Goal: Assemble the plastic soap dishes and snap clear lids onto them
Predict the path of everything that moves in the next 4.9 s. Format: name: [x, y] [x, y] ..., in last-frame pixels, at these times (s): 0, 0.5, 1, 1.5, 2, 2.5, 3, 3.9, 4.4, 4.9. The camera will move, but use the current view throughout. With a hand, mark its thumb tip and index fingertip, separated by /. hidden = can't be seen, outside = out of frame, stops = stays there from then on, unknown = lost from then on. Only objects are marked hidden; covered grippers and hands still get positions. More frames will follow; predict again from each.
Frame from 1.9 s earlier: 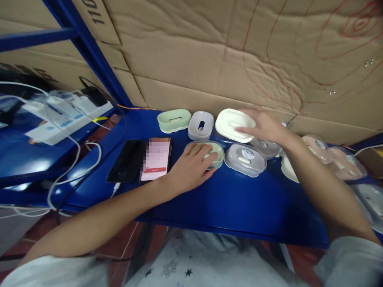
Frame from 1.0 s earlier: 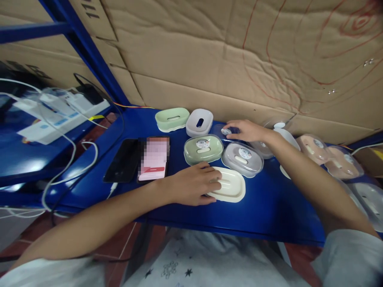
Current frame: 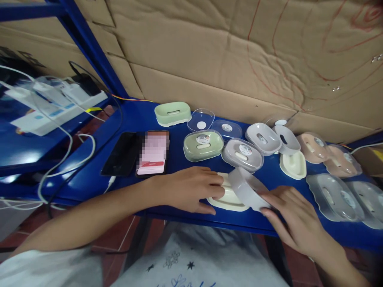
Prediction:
cream drip tray: [227, 195] [220, 204] [229, 189] [228, 176] hidden hidden hidden hidden hidden hidden
lavender slotted soap dish: [248, 188] [233, 184] [231, 189] [230, 176] [230, 173] [226, 172] [226, 175] [222, 179] [224, 168] [222, 147]
clear lid with sticker: [227, 128] [227, 128] [226, 128] [239, 123] [240, 168] [227, 168] [227, 170] [224, 175] [224, 164] [222, 142]
clear lid with sticker: [201, 120] [201, 120] [201, 120] [201, 120] [201, 120] [201, 120] [201, 120] [201, 120] [200, 109] [233, 151]
green soap dish with clear lid: [203, 145] [203, 145] [203, 145] [203, 145] [203, 145] [203, 145] [203, 145] [203, 145] [203, 140] [196, 124]
left hand: [215, 211]/[212, 200] [213, 203]/[217, 194] [214, 203]/[217, 195] [216, 189]/[216, 183] [213, 182]/[219, 171] [213, 182]/[222, 169] [213, 189]/[217, 175] [201, 132]/[202, 126] [199, 129]/[194, 122] [214, 164]/[214, 155]
right hand: [262, 207]/[252, 194] [231, 209]/[217, 198] [235, 136]/[229, 130] [243, 136]/[240, 119] [248, 186]/[248, 161] [234, 188]/[231, 168] [235, 189]/[228, 177] [231, 196]/[224, 177] [231, 184]/[224, 166] [236, 169]/[255, 135]

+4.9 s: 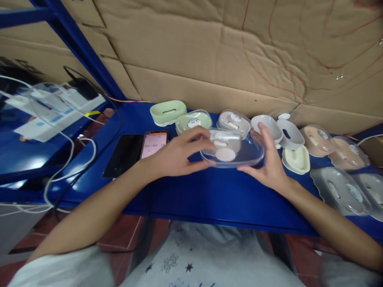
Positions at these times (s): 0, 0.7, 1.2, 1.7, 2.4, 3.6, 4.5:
clear lid with sticker: [232, 148] [218, 180] [219, 177] [220, 177] [220, 176] [239, 170] [255, 165]
green slotted soap dish: [168, 112] [168, 112] [168, 112] [168, 112] [172, 110] [195, 105] [227, 181]
left hand: [213, 162]/[213, 153] [193, 137]/[193, 119] [192, 131]/[193, 119] [190, 132]/[189, 119] [171, 119]/[173, 107] [186, 120]/[183, 116] [213, 197]/[216, 195]
right hand: [237, 166]/[254, 130] [234, 191]/[225, 185] [233, 193]/[224, 182] [233, 193]/[224, 181] [232, 196]/[224, 180] [241, 177]/[242, 169] [263, 178]/[257, 171]

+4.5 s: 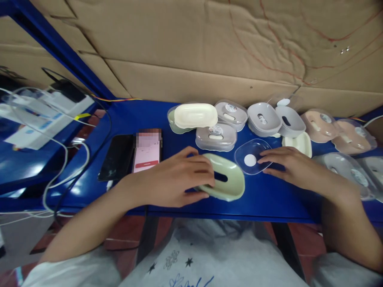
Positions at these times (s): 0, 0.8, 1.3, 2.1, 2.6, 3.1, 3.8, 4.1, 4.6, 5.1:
clear lid with sticker: [253, 156] [257, 150] [257, 150] [257, 150] [254, 150] [263, 166] [232, 161] [226, 160] stops
green slotted soap dish: [221, 176] [212, 173] [303, 127] [221, 170] [222, 172] [226, 170] [227, 167] stops
cream drip tray: [196, 116] [198, 115] [226, 158] [220, 187] [220, 172] [225, 170] hidden hidden hidden hidden
green soap dish with clear lid: [177, 122] [177, 122] [177, 122] [177, 122] [177, 122] [177, 122] [177, 122] [177, 122] [177, 122] [186, 112]
left hand: [209, 192]/[213, 191] [186, 128]/[189, 122] [211, 174]/[206, 171] [211, 187]/[213, 174] [211, 186]/[214, 177] [216, 186]/[218, 177] [215, 183]/[228, 158] [216, 183]/[223, 156] [215, 184]/[227, 153] [197, 134]/[196, 128]
right hand: [263, 169]/[256, 162] [230, 192]/[220, 173] [309, 156]/[313, 140] [233, 190]/[228, 178] [257, 172]/[249, 156] [279, 145]/[265, 145] [247, 167]/[241, 146] [237, 183]/[229, 154] [235, 185]/[225, 162] [234, 183]/[222, 162]

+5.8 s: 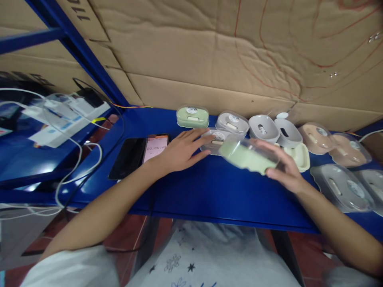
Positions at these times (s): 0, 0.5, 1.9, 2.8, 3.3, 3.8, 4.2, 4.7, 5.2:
lavender slotted soap dish: [215, 143] [212, 143] [203, 135] stops
clear lid with sticker: [216, 138] [212, 138] [203, 130] stops
clear lid with sticker: [250, 151] [241, 108] [208, 105] stops
green slotted soap dish: [248, 158] [239, 113] [208, 111] stops
lavender slotted soap dish: [263, 128] hidden [253, 134] [220, 159] [218, 159] [219, 158] [223, 138] [218, 153] [218, 155]
cream drip tray: hidden hidden hidden [265, 135] [263, 133] [285, 119] [229, 167] [205, 188] [221, 178]
left hand: [209, 152]/[214, 138] [202, 151]/[204, 142] [211, 157]/[219, 146] [212, 175]/[220, 168] [211, 173]/[219, 168] [212, 172]/[219, 166] [212, 156]/[215, 146] [217, 168]/[217, 162] [218, 170]/[217, 164]
right hand: [261, 170]/[257, 142] [244, 121]/[246, 101] [257, 147]/[248, 140] [266, 145]/[262, 131] [270, 142]/[270, 142] [286, 128]/[287, 131] [238, 182]/[234, 177] [234, 178]/[223, 171] [227, 185]/[218, 182]

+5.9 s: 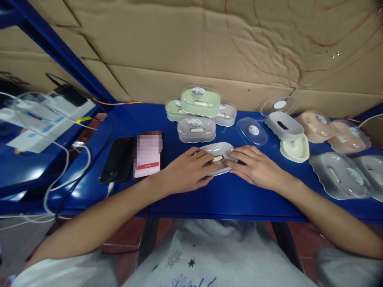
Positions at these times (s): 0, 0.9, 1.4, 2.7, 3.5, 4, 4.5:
lavender slotted soap dish: [217, 158] [221, 156] [221, 156] [233, 134] stops
clear lid with sticker: [252, 132] [222, 151] [222, 151] [235, 130] stops
lavender slotted soap dish: [284, 126] [284, 126] [284, 126] [284, 126] [266, 160] [256, 171] [244, 161]
cream drip tray: [294, 147] [294, 147] [294, 147] hidden [247, 186] [242, 210] [223, 176]
left hand: [211, 175]/[219, 167] [212, 167]/[217, 138] [211, 167]/[218, 143] [211, 168]/[217, 161] [216, 190]/[233, 177] [218, 222]/[229, 209] [210, 187]/[214, 164]
right hand: [232, 170]/[221, 165] [236, 169]/[227, 147] [234, 169]/[225, 147] unknown

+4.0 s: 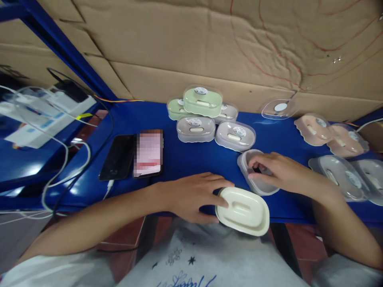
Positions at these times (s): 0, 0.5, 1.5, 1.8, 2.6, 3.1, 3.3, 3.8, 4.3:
lavender slotted soap dish: [257, 171] [246, 161] [227, 165] [228, 164] [227, 161] [226, 161] [227, 162] [227, 167] [226, 168]
cream drip tray: [242, 210] [224, 175] [225, 164] [225, 163] [224, 161] [224, 161] [226, 162] hidden hidden
clear lid with sticker: [278, 108] [278, 108] [279, 109] [277, 109] [275, 112] [274, 125] [273, 132] [228, 162] [228, 163]
left hand: [218, 222]/[229, 209] [210, 187]/[215, 164] [212, 177]/[217, 169] [212, 176]/[218, 168] [211, 174]/[216, 167] [211, 173]/[216, 167] [211, 175]/[221, 162] [214, 180]/[223, 145] [213, 179]/[225, 148]
right hand: [249, 177]/[251, 172] [251, 175]/[244, 164] [276, 123]/[285, 102] [273, 124]/[286, 102] [277, 116]/[283, 100] unknown

